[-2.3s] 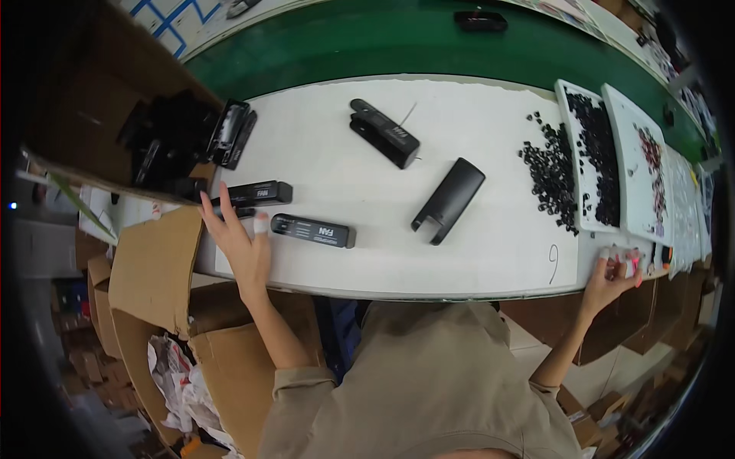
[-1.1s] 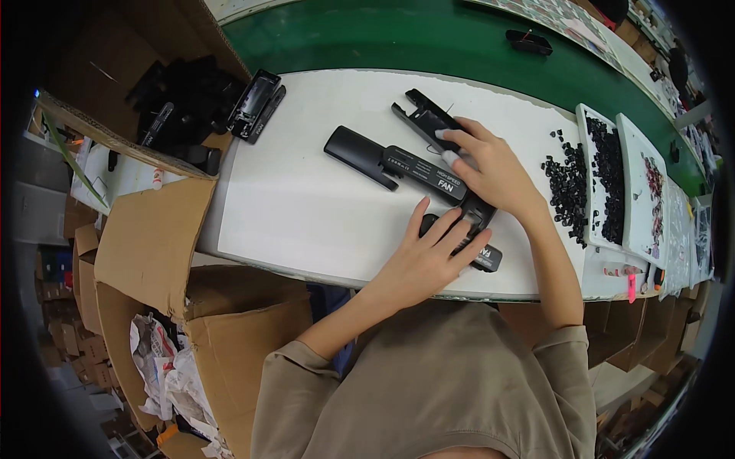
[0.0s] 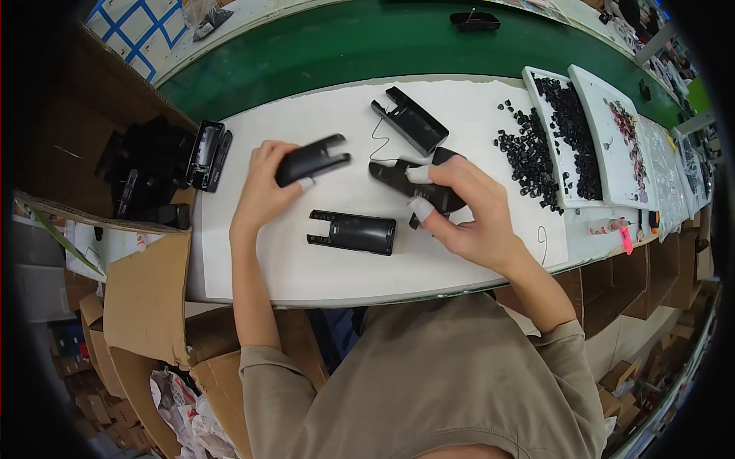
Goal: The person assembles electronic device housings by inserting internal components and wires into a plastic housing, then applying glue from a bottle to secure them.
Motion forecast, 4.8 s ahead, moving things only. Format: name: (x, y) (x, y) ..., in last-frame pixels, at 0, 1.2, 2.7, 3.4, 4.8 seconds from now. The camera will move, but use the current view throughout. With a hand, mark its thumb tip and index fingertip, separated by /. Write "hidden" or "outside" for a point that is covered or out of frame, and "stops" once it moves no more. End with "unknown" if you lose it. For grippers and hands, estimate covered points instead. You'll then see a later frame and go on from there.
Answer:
black plastic fan housing: (311, 161) (304, 271) (429, 201) (432, 213) (440, 213)
black plastic fan housing: (400, 179) (406, 137) stops
black plastic fan housing: (442, 187) (478, 110) (414, 80) stops
small black plastic clip: hidden hidden hidden (482, 142) (476, 166)
left hand: (298, 185)/(298, 149) (304, 295)/(249, 256) (395, 233)/(404, 188) (399, 240)/(397, 229) (402, 246)/(395, 197)
right hand: (420, 206)/(420, 176) (495, 107)/(487, 87) (528, 140)/(518, 130) (505, 152)/(492, 144) (486, 171)/(485, 156)

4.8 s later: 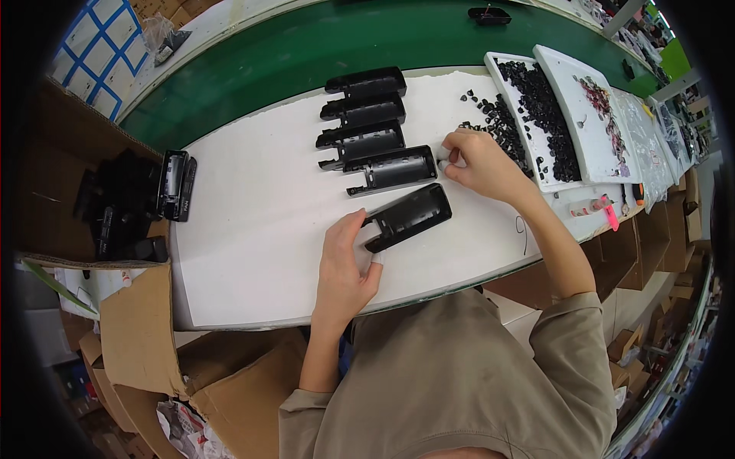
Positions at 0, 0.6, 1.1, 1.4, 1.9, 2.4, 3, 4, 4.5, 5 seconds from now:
black plastic fan housing: (408, 217) (414, 216) (418, 221) (421, 217) (419, 221) (435, 222) (434, 221) (424, 221) (456, 229) (420, 228)
white glue bottle with red label: (590, 207) (590, 207) (590, 207) (590, 207) (593, 212) (485, 232) (469, 242) (548, 223) (592, 210) (592, 212)
small black plastic clip: (441, 163) (390, 241) hidden hidden hidden hidden hidden hidden hidden hidden
left hand: (374, 255)/(358, 209) (374, 256)/(381, 237) (372, 264)/(378, 226) (379, 259)/(383, 217) (378, 260)/(379, 220) (390, 257)/(402, 224) (391, 258)/(406, 230) (403, 269)/(395, 234) (427, 258)/(447, 231) (406, 256)/(411, 242)
right hand: (451, 167)/(449, 152) (416, 256)/(406, 245) (523, 232)/(547, 215) (565, 216)/(609, 219) (564, 215)/(584, 210) (492, 219)/(487, 206) (449, 244)/(465, 223) (562, 222)/(551, 212) (582, 213)/(607, 215) (575, 222)/(606, 227)

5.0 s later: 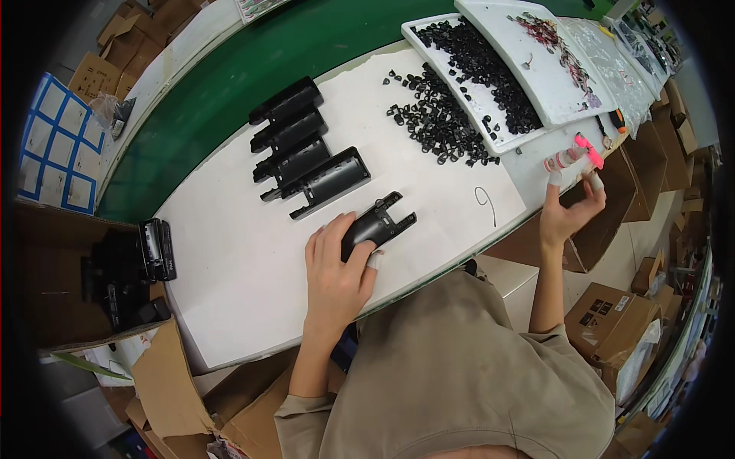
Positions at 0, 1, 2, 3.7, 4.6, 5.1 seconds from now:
black plastic fan housing: (376, 227) (371, 225) (378, 227) (376, 230) (356, 226) (355, 228)
white glue bottle with red label: (563, 160) (563, 160) (570, 155) (445, 215) (566, 149) (526, 133)
left hand: (370, 258)/(369, 245) (365, 251)/(371, 237) (364, 249)/(369, 240) (354, 261)/(370, 241) (356, 258)/(358, 233) (357, 259)/(355, 235)
right hand: (550, 171)/(586, 169) (426, 224)/(421, 206) (549, 154)/(589, 151) (433, 218)/(436, 196) (538, 165)/(571, 151) (555, 78)/(544, 63)

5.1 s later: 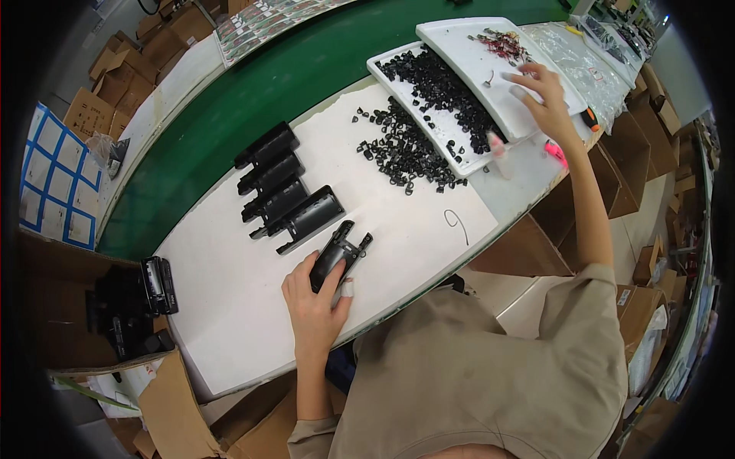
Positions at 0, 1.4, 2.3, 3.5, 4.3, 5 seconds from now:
black plastic fan housing: (339, 257) (331, 262) (331, 262) (336, 259) (353, 258) (356, 262)
white glue bottle with red label: (498, 149) (499, 210) (525, 180) (534, 175) stops
small wired component: hidden (522, 186) (554, 184) (412, 229) (378, 229) (369, 231)
left hand: (344, 286)/(340, 264) (498, 248)/(486, 201) (524, 192)/(524, 171) (351, 283)/(310, 252) (374, 282)/(353, 240) (382, 279)/(354, 236)
right hand: (521, 90)/(509, 77) (529, 186)/(517, 185) (553, 189)/(554, 176) (431, 236)/(418, 221) (386, 239)/(386, 228) (380, 240)/(383, 235)

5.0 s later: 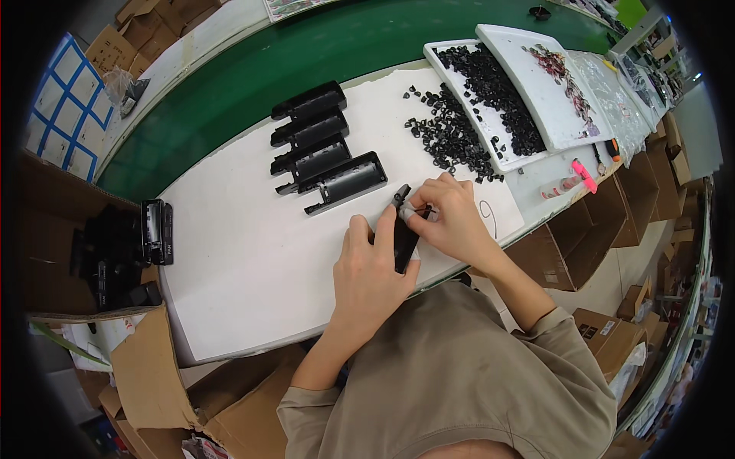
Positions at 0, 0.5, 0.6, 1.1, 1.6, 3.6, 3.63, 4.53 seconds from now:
black plastic fan housing: (403, 229) (427, 180) (418, 121) (421, 14) stops
black plastic fan housing: (346, 182) (346, 182) (346, 182) (346, 182) (351, 178) (365, 202) (363, 202) (385, 200)
bunch of red-wired components: hidden hidden hidden (592, 94) (581, 105) (416, 131) stops
left hand: (409, 257)/(392, 207) (409, 218)/(398, 163) (402, 156)/(389, 110) (391, 65)/(358, 36) (357, 224)/(332, 169) (360, 236)/(341, 183) (362, 237)/(340, 183) (348, 249)/(340, 204)
right hand: (412, 217)/(417, 213) (472, 178)/(474, 158) (485, 186)/(491, 170) (518, 242)/(525, 225) (583, 113)/(582, 97) (415, 122)/(404, 113) (420, 120)/(408, 110) (461, 192)/(456, 181)

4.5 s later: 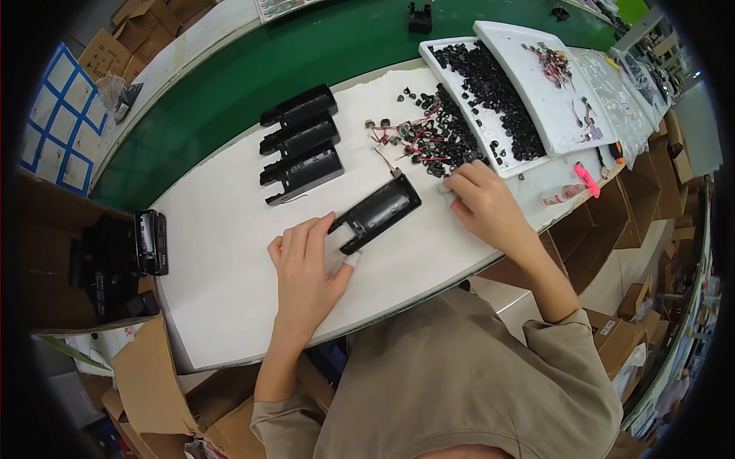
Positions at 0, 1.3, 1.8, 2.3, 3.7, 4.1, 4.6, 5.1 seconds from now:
small black plastic clip: (443, 188) (462, 265) (464, 250) (453, 240) (366, 240) (367, 242) (369, 245) hidden
left hand: (340, 261)/(331, 217) (346, 258)/(333, 224) (348, 258)/(333, 224) (350, 257)/(333, 224) (350, 263)/(345, 229) (355, 264)/(349, 230) stops
right hand: (458, 200)/(452, 189) (476, 257)/(480, 241) (480, 251)/(471, 243) (476, 237)/(465, 220) (386, 257)/(375, 242) (390, 256)/(374, 238) (394, 255)/(375, 243) (392, 260)/(379, 245)

